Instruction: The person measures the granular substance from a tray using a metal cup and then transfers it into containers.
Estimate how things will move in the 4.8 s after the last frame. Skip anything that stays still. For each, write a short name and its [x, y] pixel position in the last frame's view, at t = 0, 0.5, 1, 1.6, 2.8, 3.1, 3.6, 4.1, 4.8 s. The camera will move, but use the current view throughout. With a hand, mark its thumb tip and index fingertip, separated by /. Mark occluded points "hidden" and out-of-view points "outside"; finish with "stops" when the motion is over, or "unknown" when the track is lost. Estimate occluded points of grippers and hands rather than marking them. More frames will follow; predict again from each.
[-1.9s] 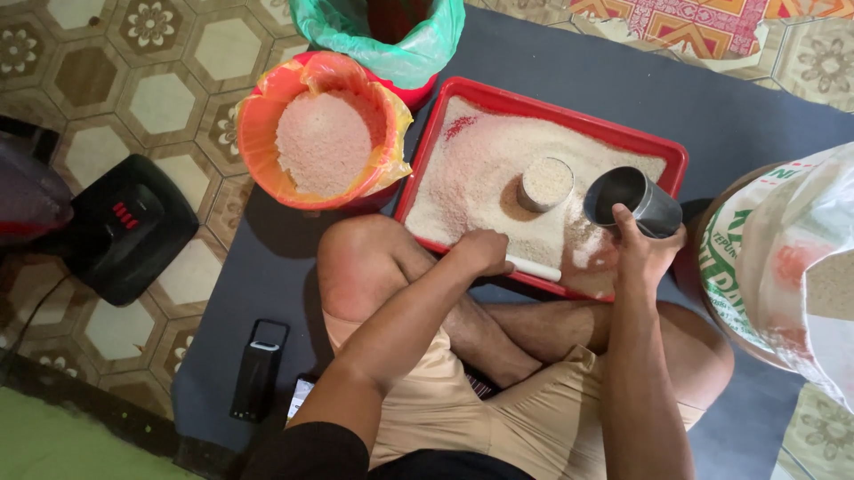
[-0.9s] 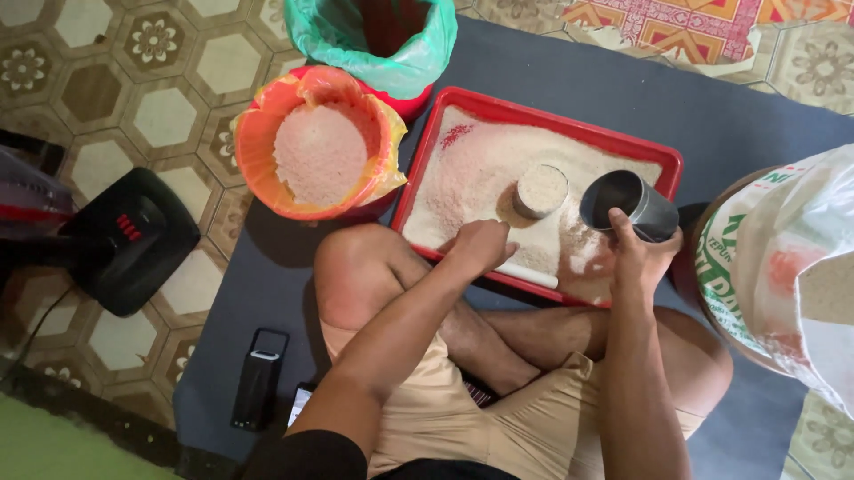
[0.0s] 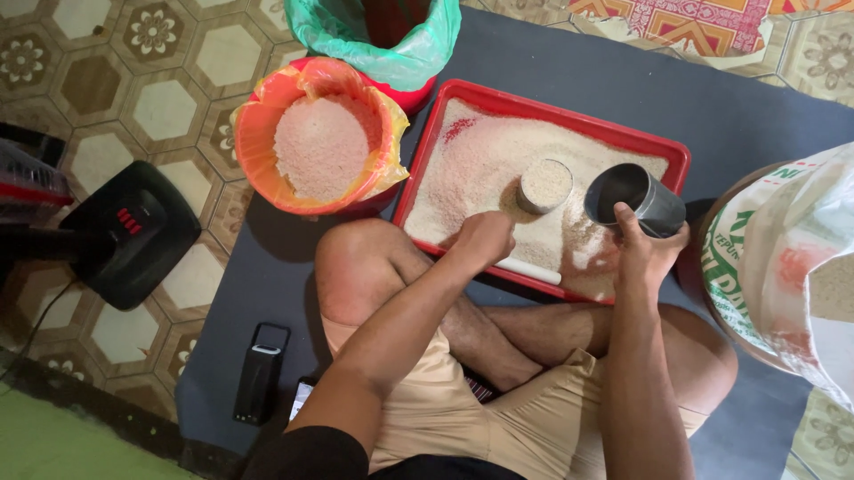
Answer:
left hand: [512, 241]/[505, 240] [506, 235]/[510, 231] [506, 229]/[508, 227] [507, 235]/[516, 232] [515, 246]/[516, 244] [515, 245]/[519, 242] [514, 236]/[521, 238] [516, 231]/[522, 230] [560, 218]/[520, 155]

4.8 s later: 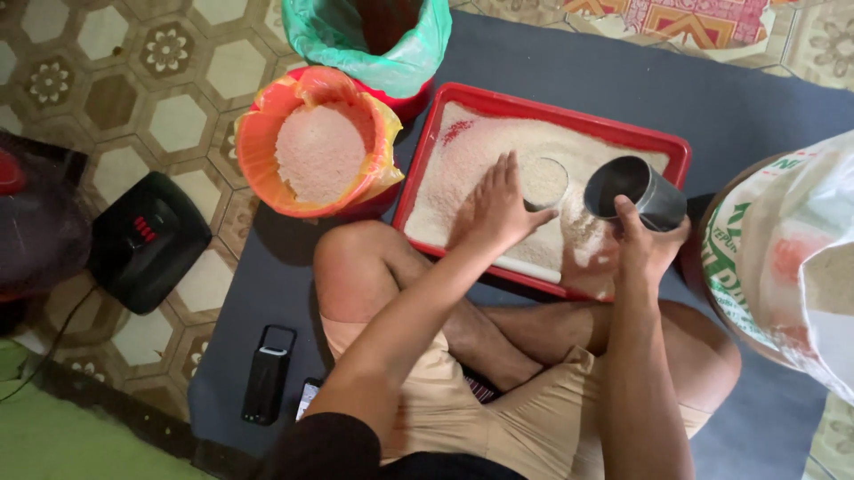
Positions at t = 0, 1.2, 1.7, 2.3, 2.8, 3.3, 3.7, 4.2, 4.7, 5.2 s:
small shiny metal measuring cup: [542, 184] [372, 82] [335, 113] [334, 115] [328, 118] [328, 117] [332, 119] stops
left hand: [556, 212]/[515, 150] [383, 81]/[310, 62] [319, 106]/[283, 106] [306, 113]/[287, 116] [298, 98]/[290, 109] [296, 100]/[291, 110] [303, 101]/[290, 111] [304, 100]/[290, 110] [304, 98]/[299, 102] [308, 111]/[312, 105]

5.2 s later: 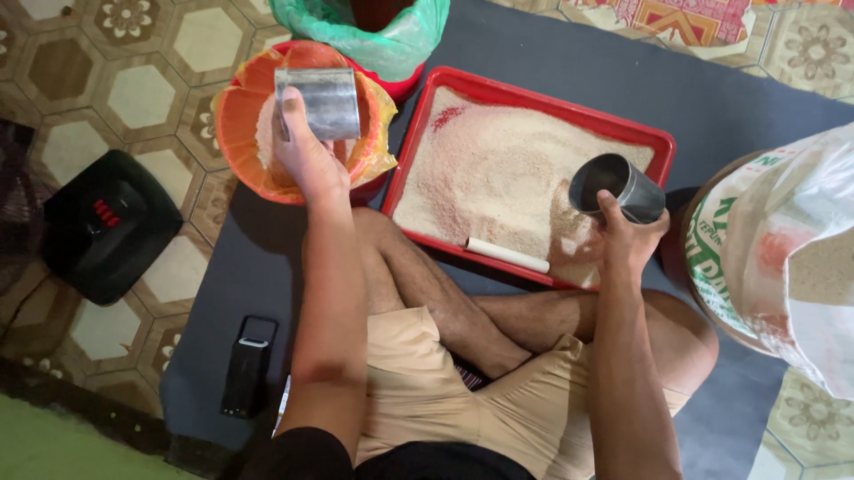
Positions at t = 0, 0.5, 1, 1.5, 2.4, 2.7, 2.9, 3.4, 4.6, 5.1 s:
small shiny metal measuring cup: [318, 104] [380, 102] [482, 172] [500, 180] [529, 173] [510, 169] [479, 174] [518, 175] [545, 178] [545, 178]
large dark metal cup: [618, 189] [622, 192] [635, 182] [642, 146] [593, 183] [609, 183] [616, 177] [618, 170] stops
short white pipe: [508, 255] [508, 255] [508, 255] [508, 255] [508, 255] [508, 255] [508, 255] [508, 255] [516, 257] [523, 243]
left hand: [286, 95]/[288, 87] [352, 99]/[359, 84] [482, 156]/[456, 158] [513, 195]/[468, 154] [546, 185]/[501, 164] [525, 199]/[483, 150] [501, 204]/[457, 160] [522, 206]/[525, 198] [486, 251]/[487, 237] [487, 249]/[489, 237]
right hand: [603, 193]/[654, 203] [610, 198]/[657, 205] [605, 184]/[674, 189] [604, 161]/[686, 141] [595, 182]/[607, 194] [621, 182]/[620, 194] [627, 182]/[629, 194] [620, 175]/[634, 184] [579, 188]/[673, 178] [571, 192]/[671, 177]

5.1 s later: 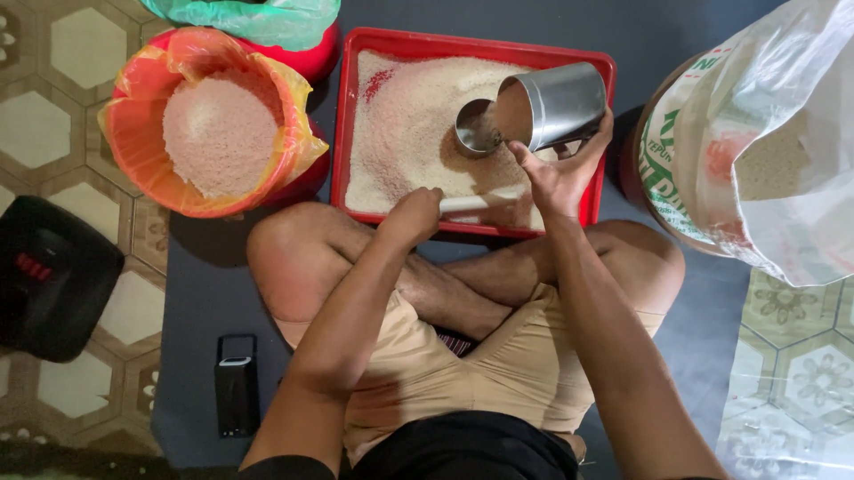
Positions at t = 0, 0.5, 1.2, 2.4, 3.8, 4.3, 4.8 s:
large dark metal cup: [551, 107] [552, 106] [552, 107] [544, 103] [526, 90] [563, 120] [557, 146]
short white pipe: [474, 201] [472, 200] [467, 174] [460, 195] [462, 183] stops
left hand: [438, 216]/[438, 202] [437, 212]/[434, 193] [434, 202]/[432, 184] [445, 198]/[457, 180] [447, 194]/[453, 185] [449, 188]/[450, 178] [452, 187]/[450, 177]
right hand: [508, 141]/[607, 105] [501, 148]/[607, 104] [498, 151]/[607, 107] [490, 150]/[596, 97] [495, 145]/[573, 78] [531, 156]/[604, 100] [543, 148]/[583, 141]

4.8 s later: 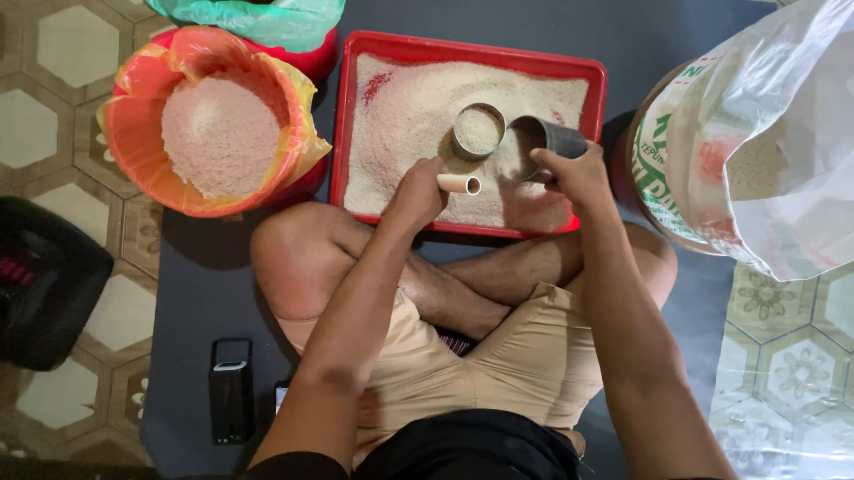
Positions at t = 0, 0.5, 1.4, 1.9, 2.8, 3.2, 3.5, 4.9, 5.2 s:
large dark metal cup: [546, 148] [552, 101] [517, 92] [571, 103] [570, 125] stops
short white pipe: [455, 183] [456, 171] [435, 124] [439, 120] [449, 128] [459, 133] [475, 148] [473, 148] [480, 155]
left hand: [446, 187]/[443, 178] [440, 183]/[443, 171] [438, 159]/[422, 142] [445, 155]/[431, 135] [458, 159]/[440, 153] [466, 161]/[449, 155] [470, 177]/[456, 168] [461, 176]/[459, 162] [460, 184]/[460, 164]
right hand: [533, 150]/[570, 143] [522, 137]/[602, 79] [493, 147]/[561, 70] [523, 150]/[624, 96] [571, 131]/[588, 145] stops

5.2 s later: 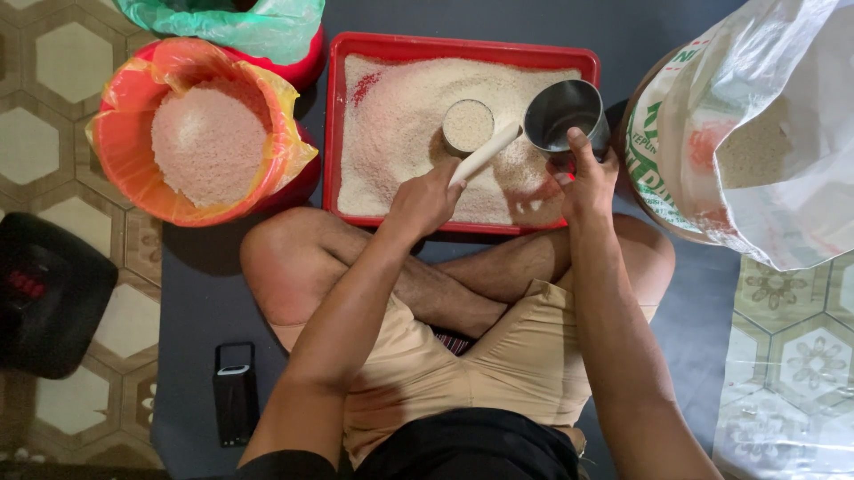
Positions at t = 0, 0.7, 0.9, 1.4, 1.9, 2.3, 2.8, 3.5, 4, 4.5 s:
small shiny metal measuring cup: [467, 128] [467, 128] [467, 128] [467, 128] [465, 124] [365, 74] [189, 102] [192, 104] [167, 108] [158, 115]
large dark metal cup: [567, 120] [567, 118] [568, 118] [564, 113] [560, 120] [556, 123] [549, 126] stops
short white pipe: [482, 156] [455, 124] [474, 167] [469, 217] stops
left hand: [457, 188]/[458, 167] [446, 166]/[437, 156] [450, 202]/[448, 183] [464, 191]/[436, 142] [486, 143]/[442, 98] [390, 85]/[306, 49] [162, 99]/[129, 90] [148, 119]/[166, 89] [119, 138]/[137, 103] [114, 148]/[132, 110]
right hand: [571, 126]/[585, 139] [572, 125]/[587, 139] [574, 125]/[587, 138] [566, 121]/[584, 133] [563, 127]/[589, 136] [565, 136]/[573, 132] [557, 138]/[568, 131] stops

